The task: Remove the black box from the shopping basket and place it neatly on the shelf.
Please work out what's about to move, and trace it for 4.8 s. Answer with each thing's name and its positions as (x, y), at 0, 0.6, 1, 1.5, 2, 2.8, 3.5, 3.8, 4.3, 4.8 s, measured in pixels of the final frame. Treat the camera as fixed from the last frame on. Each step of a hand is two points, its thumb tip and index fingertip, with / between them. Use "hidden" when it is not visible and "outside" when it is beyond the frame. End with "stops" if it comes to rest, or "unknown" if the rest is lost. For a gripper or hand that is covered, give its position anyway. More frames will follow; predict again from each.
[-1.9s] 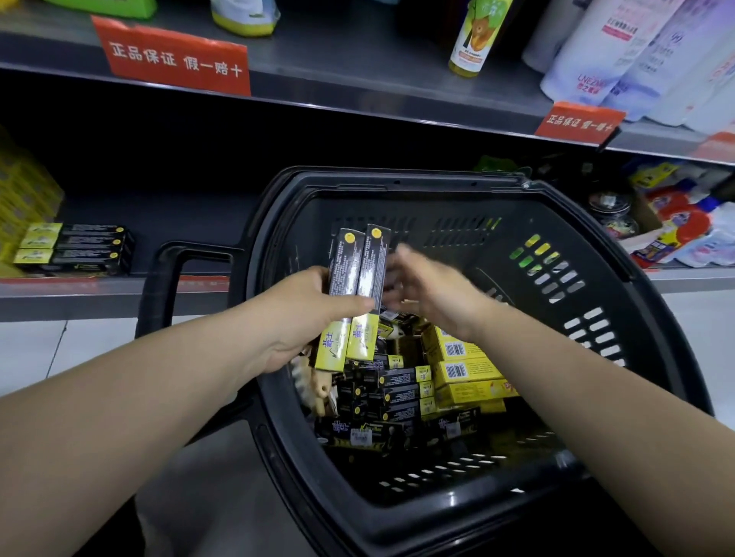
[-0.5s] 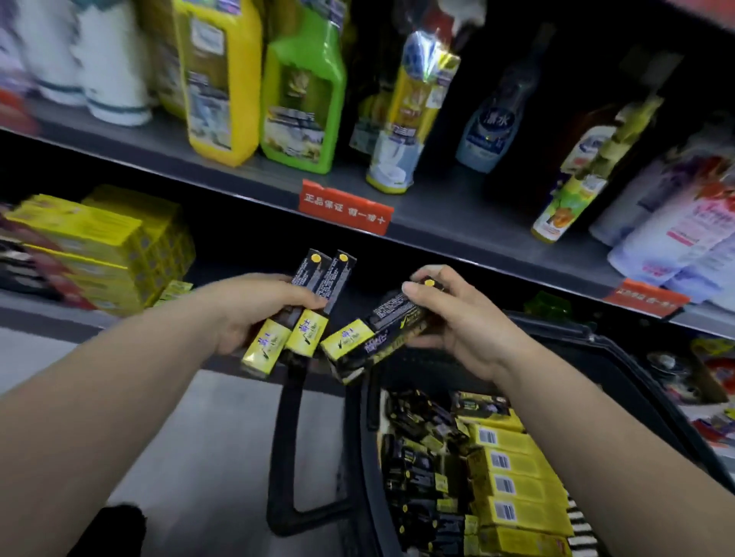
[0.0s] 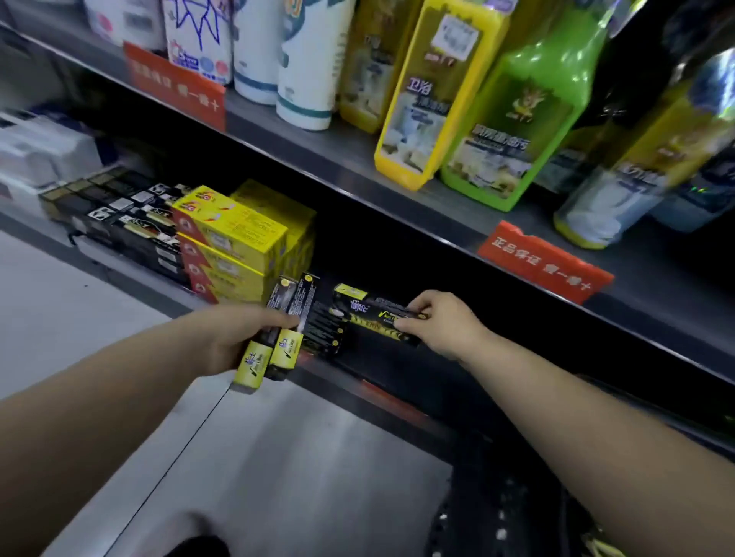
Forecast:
black and yellow box: (264, 335) (275, 359) (280, 356) (276, 351) (288, 337) (357, 272) (333, 280) stops
black and yellow box: (294, 325) (287, 337) (301, 338) (355, 288) (327, 287) stops
black and yellow box: (377, 314) (324, 299) stops
left hand: (303, 325)/(297, 337) (293, 336)/(295, 340) (298, 341)/(307, 341) (287, 324)/(291, 336) (295, 318)/(297, 322) (318, 355)/(313, 315) (334, 337)/(337, 309) (480, 367)/(486, 342) outside/(654, 545) outside/(629, 524)
right hand: (390, 321)/(404, 313) (343, 312)/(338, 300) (307, 345)/(294, 287) (370, 278)/(372, 279) (344, 301)/(341, 284) (366, 283)/(371, 271) (354, 297)/(354, 277) (496, 374)/(486, 335) outside/(621, 535) (592, 534)/(606, 519)

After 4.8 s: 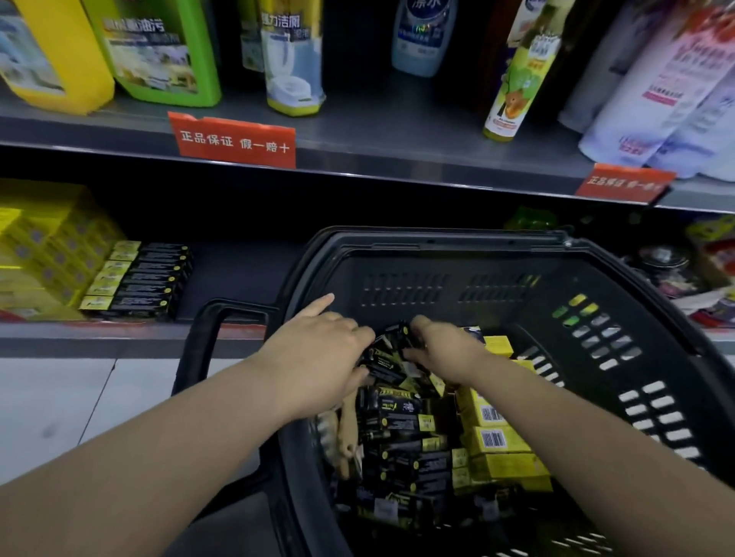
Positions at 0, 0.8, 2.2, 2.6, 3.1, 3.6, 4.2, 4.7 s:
black and yellow box: (396, 342) (377, 341) (367, 322) (350, 297) (106, 249) (32, 295) (67, 312) (50, 312)
black and yellow box: hidden (399, 373) (388, 329) (382, 297) (176, 252) (83, 292) (103, 306) (100, 307)
black and yellow box: hidden hidden hidden (411, 298) (218, 266) (158, 246) (152, 235) (154, 238)
left hand: (379, 358)/(382, 322) (403, 334)/(382, 301) (396, 327)/(368, 281) (385, 281)/(368, 264) (196, 257)/(214, 234) (93, 279)/(82, 271) (109, 296)/(105, 288) (94, 300)/(115, 289)
right hand: (404, 347)/(415, 332) (393, 427)/(384, 398) (385, 401)/(388, 375) (399, 254)/(390, 249) (205, 214)/(210, 201) (158, 217)/(193, 221) (170, 235)/(174, 226) (122, 307)/(81, 253)

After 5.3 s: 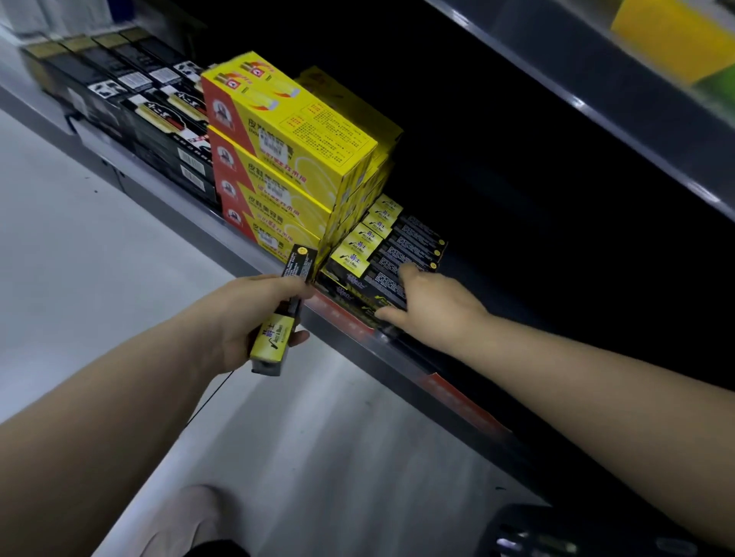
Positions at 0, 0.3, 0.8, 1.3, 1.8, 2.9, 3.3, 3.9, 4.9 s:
black and yellow box: (283, 308) (290, 305) (360, 298) (367, 280) (375, 277) (466, 348) stops
black and yellow box: (370, 276) (364, 273) (374, 267) (383, 261) stops
left hand: (314, 296)/(311, 301) (320, 291)/(304, 296) (370, 282)/(364, 278) (360, 311)/(358, 301) (374, 312)/(387, 304) outside outside outside outside
right hand: (374, 304)/(403, 278) (374, 301)/(400, 271) (375, 298)/(378, 267) (393, 276)/(398, 262) (408, 296)/(417, 264) outside outside outside outside

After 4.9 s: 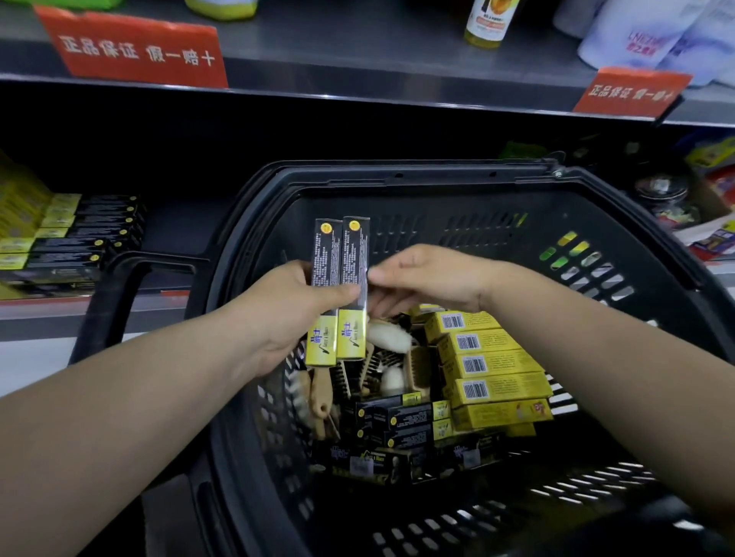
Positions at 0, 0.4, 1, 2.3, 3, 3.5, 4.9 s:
black and yellow box: (324, 292) (315, 296) (319, 281) outside outside outside (46, 188)
black and yellow box: (354, 287) (343, 296) (346, 273) outside outside outside hidden
black and yellow box: hidden (369, 300) (382, 281) (55, 185) (73, 229) hidden hidden
left hand: (361, 294)/(355, 282) (349, 302)/(330, 284) (353, 274)/(349, 266) outside outside outside outside
right hand: (364, 274)/(355, 295) (371, 318)/(375, 290) (369, 254)/(377, 259) (69, 160)/(90, 179) (101, 239)/(87, 220) outside (58, 190)/(68, 179)

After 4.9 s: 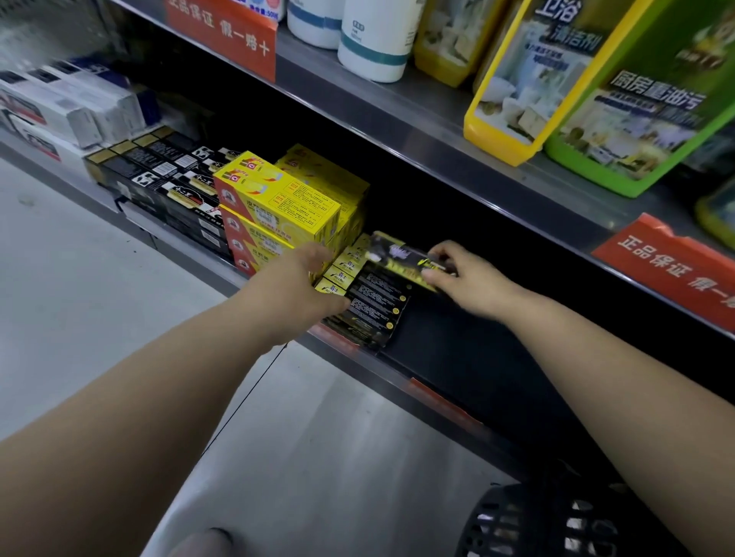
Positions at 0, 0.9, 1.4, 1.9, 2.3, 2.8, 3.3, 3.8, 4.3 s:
left hand: (351, 294)/(334, 244) (470, 340)/(480, 323) outside outside outside outside outside outside outside
right hand: (419, 270)/(424, 260) (463, 311)/(452, 296) outside outside outside outside outside outside outside

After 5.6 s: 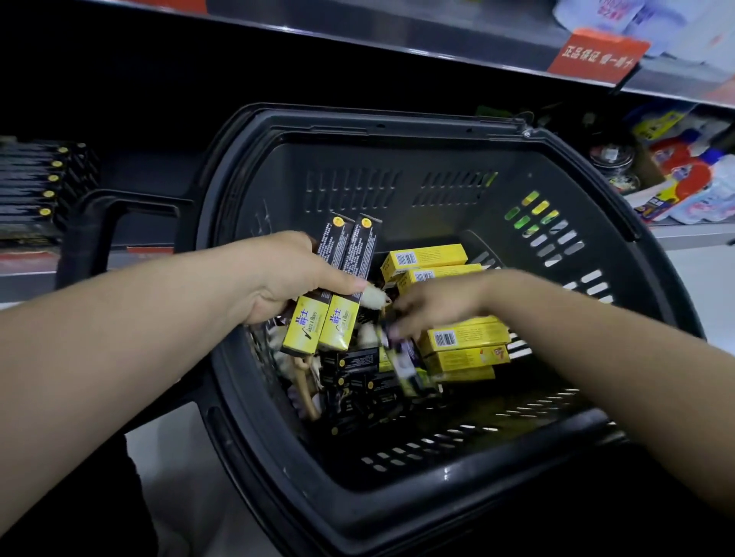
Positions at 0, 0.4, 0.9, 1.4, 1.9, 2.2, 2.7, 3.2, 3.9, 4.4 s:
black and yellow box: (318, 284) (328, 261) (316, 255) (333, 269) (298, 232) (85, 184) outside outside outside outside
black and yellow box: (350, 283) (361, 255) (350, 243) (369, 257) (344, 221) (154, 169) outside outside outside (59, 366)
black and yellow box: (402, 356) (414, 254) (422, 256) (402, 251) (382, 216) (245, 162) outside (21, 127) outside outside
left hand: (369, 295)/(361, 275) (376, 263)/(379, 252) (368, 251)/(366, 246) (390, 262)/(390, 250) (371, 231)/(370, 221) (170, 160)/(179, 153) outside outside outside outside
right hand: (387, 337)/(392, 339) (387, 183)/(365, 201) (411, 181)/(380, 218) (396, 178)/(363, 205) (373, 145)/(348, 152) (277, 73)/(268, 92) (5, 79)/(36, 91) (53, 107)/(53, 97) outside (50, 204)/(21, 195)

